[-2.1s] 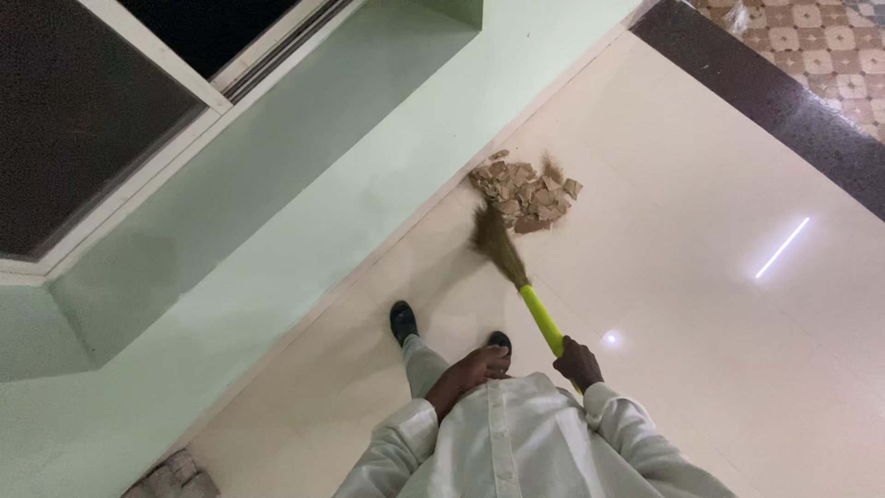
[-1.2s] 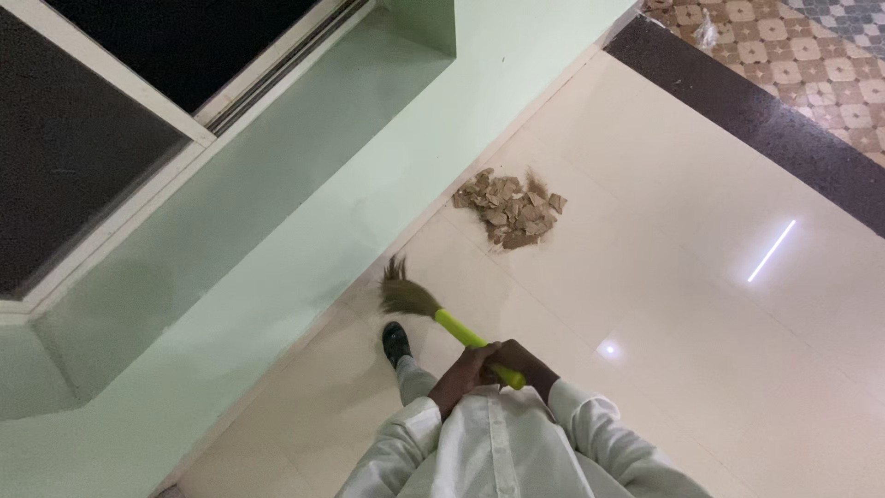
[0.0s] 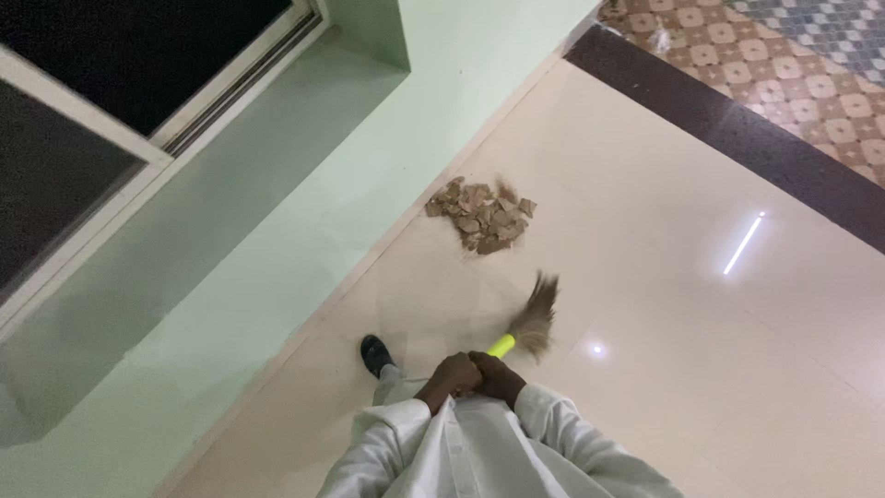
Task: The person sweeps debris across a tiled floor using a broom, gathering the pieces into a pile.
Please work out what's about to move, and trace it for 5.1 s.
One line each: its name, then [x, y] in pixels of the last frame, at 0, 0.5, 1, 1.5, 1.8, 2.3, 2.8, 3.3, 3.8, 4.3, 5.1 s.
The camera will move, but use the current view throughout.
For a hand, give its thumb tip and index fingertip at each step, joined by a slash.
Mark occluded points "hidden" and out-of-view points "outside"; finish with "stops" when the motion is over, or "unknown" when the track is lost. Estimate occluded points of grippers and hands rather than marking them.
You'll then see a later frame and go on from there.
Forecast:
grass broom with neon green handle: [509, 340] [519, 283] [502, 293] [543, 239] [510, 233] [534, 223] [531, 219] [501, 219] [545, 207] [548, 178] [605, 123]
pile of brown debris pieces: [481, 216] [480, 209] [479, 200] [479, 200] [476, 185] [477, 158] [475, 151] [475, 147] [474, 191] stops
left hand: [481, 374]/[472, 375] [496, 374]/[485, 350] [499, 364]/[494, 369] [508, 318]/[506, 321] [503, 313]/[505, 309] [509, 278]/[503, 285] [501, 288]/[494, 293] [498, 276]/[497, 283] [521, 266]/[516, 276] [537, 254]/[529, 254] [607, 191]/[600, 184]
right hand: [461, 384]/[461, 361] [482, 339]/[481, 346] [475, 335]/[478, 345] [495, 293]/[495, 304] [486, 285]/[483, 292] [488, 271]/[491, 261] [484, 268]/[482, 265] [477, 251]/[475, 263] [506, 247]/[506, 260] [519, 228]/[525, 231] [579, 176]/[585, 186]

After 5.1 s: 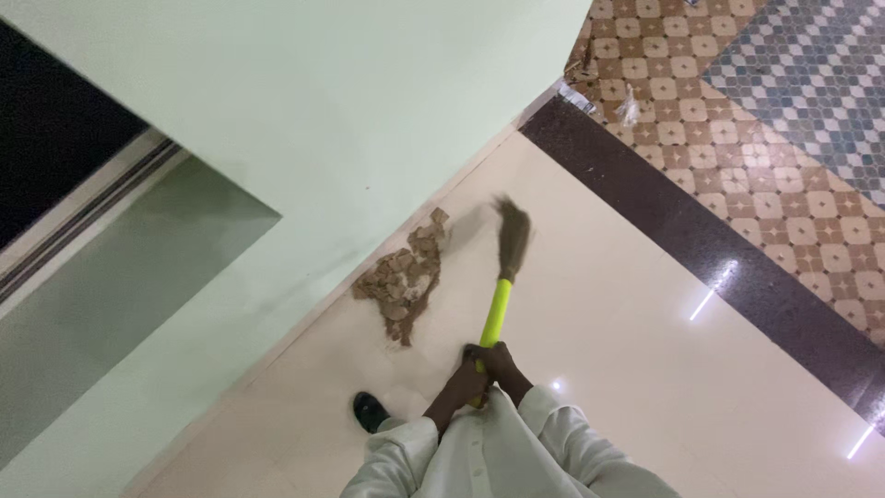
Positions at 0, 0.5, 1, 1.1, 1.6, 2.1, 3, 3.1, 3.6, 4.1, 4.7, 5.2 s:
grass broom with neon green handle: [503, 288] [495, 315] [498, 293] [483, 309] [488, 293] [469, 303] [499, 260] [522, 239] [542, 213] [565, 202] [513, 222] [600, 184]
pile of brown debris pieces: [404, 278] [404, 278] [404, 278] [404, 278] [404, 278] [403, 284] [405, 272] [408, 268] [408, 268] [408, 268] [419, 246] [434, 222]
left hand: [492, 373]/[487, 363] [505, 372]/[498, 368] [490, 375]/[487, 378] [488, 374]/[488, 380] [496, 368]/[494, 373] [499, 366]/[494, 367] [543, 316]/[531, 318] [555, 308]/[549, 316] [570, 270]/[570, 279] [605, 278]/[602, 282] [592, 269]/[584, 275] [596, 257]/[588, 260]
right hand: [468, 347]/[474, 357] [475, 354]/[475, 363] [466, 348]/[466, 359] [459, 356]/[460, 363] [468, 348]/[471, 358] [462, 353]/[466, 356] [503, 303]/[508, 305] [521, 287]/[526, 286] [538, 257]/[544, 257] [571, 258]/[577, 247] [543, 261]/[541, 243] [571, 235]/[582, 232]

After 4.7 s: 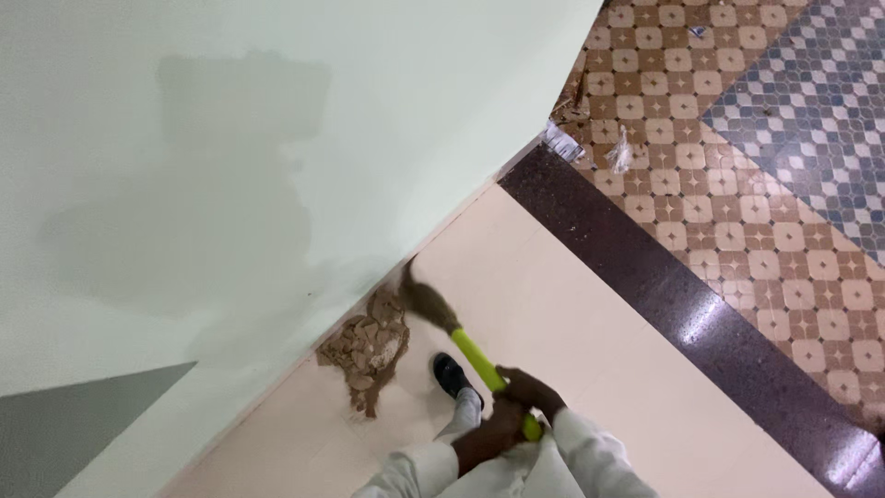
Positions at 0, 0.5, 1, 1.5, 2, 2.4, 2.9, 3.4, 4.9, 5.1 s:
grass broom with neon green handle: [462, 339] [559, 301] [501, 321] [636, 282] [623, 279] [622, 216] [576, 213] [640, 165] [521, 280] [505, 274]
pile of brown debris pieces: [366, 346] [374, 339] [391, 333] [374, 338] [374, 338] [374, 338] [374, 338] [374, 338] [382, 346] [379, 346]
left hand: [540, 409]/[532, 409] [546, 392]/[538, 392] [582, 377]/[581, 370] [627, 350]/[620, 349] [650, 349]/[647, 348] [655, 302]/[649, 299] [643, 258]/[631, 262] [650, 216]/[634, 222] [596, 277]/[572, 292] [587, 283]/[561, 298]
right hand: [489, 392]/[492, 360] [522, 360]/[537, 351] [533, 372]/[531, 355] [599, 329]/[599, 336] [605, 321]/[607, 326] [612, 276]/[618, 266] [581, 258]/[587, 252] [618, 221]/[618, 212] [562, 300]/[569, 304] [554, 300]/[556, 301]

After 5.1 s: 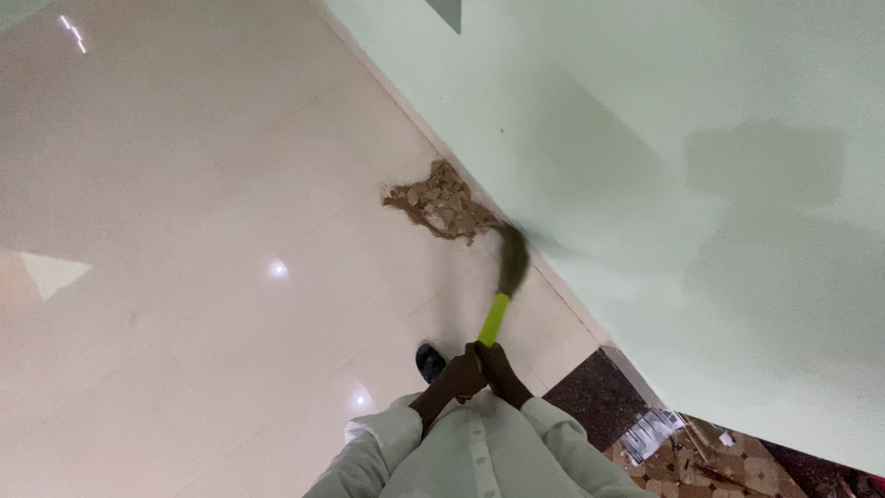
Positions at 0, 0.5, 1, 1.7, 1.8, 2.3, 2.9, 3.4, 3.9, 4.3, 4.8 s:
grass broom with neon green handle: [501, 299] [456, 338] [454, 299] [384, 296] [369, 295] [379, 340] [359, 263] [382, 298] [328, 276] [344, 387] [247, 338]
left hand: [484, 381]/[471, 356] [447, 382]/[441, 372] [425, 368]/[421, 359] [407, 343]/[389, 335] [403, 343]/[391, 343] [424, 321]/[434, 328] [432, 275]/[433, 277] [425, 268]/[434, 265] [398, 280]/[397, 277] [360, 314]/[374, 307] [314, 336]/[318, 337]
right hand: [470, 343]/[469, 348] [424, 376]/[429, 364] [421, 331]/[417, 339] [399, 339]/[408, 339] [402, 349]/[406, 338] [427, 339]/[429, 335] [424, 289]/[425, 293] [433, 280]/[438, 285] [399, 294]/[402, 299] [376, 325]/[386, 326] [317, 356]/[320, 362]

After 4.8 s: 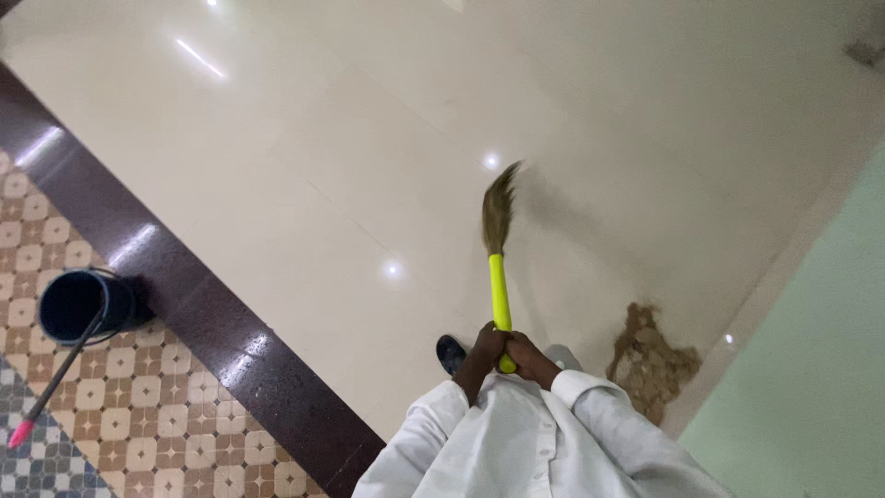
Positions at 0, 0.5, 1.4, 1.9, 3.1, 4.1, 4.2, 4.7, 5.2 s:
grass broom with neon green handle: [496, 263] [391, 308] [401, 159] [409, 140] [405, 46] outside outside [409, 8] outside
left hand: [515, 330]/[512, 329] [464, 304]/[469, 310] [433, 204]/[440, 208] [449, 150]/[459, 159] [447, 105]/[437, 107] [451, 43]/[427, 44] [454, 35]/[430, 32] [435, 23]/[421, 33] outside
right hand: [497, 338]/[490, 339] [451, 326]/[457, 330] [423, 222]/[422, 228] [436, 173]/[440, 182] [426, 89]/[425, 104] [432, 43]/[432, 57] [437, 33]/[436, 45] [419, 29]/[417, 43] outside

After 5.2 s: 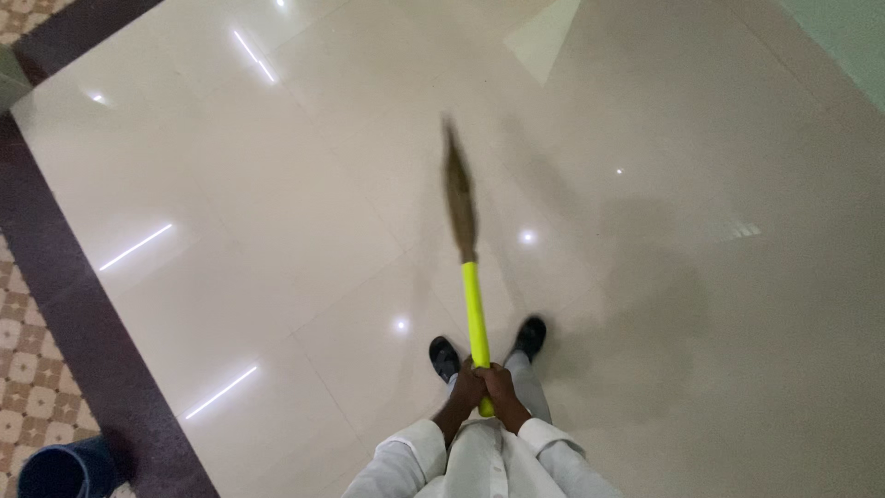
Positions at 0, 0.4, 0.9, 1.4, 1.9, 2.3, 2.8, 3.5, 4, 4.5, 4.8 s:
grass broom with neon green handle: [470, 270] [505, 304] [463, 233] [586, 247] [482, 183] [573, 141] [421, 88] [521, 65] outside [527, 34] [374, 7]
left hand: [494, 372]/[477, 346] [509, 351]/[504, 348] [526, 294]/[498, 286] [566, 289]/[560, 290] [532, 241]/[510, 241] [542, 185]/[539, 178] [489, 136]/[474, 142] [534, 89]/[520, 103] [517, 36]/[488, 35] [530, 56]/[524, 68] [437, 36]/[422, 42]
right hand: [474, 365]/[471, 366] [493, 343]/[485, 354] [508, 294]/[509, 304] [549, 272]/[541, 282] [529, 241]/[523, 251] [531, 179]/[519, 188] [468, 129]/[464, 144] [505, 89]/[514, 93] [484, 24]/[489, 16] [504, 53]/[510, 61] [397, 33]/[399, 31]

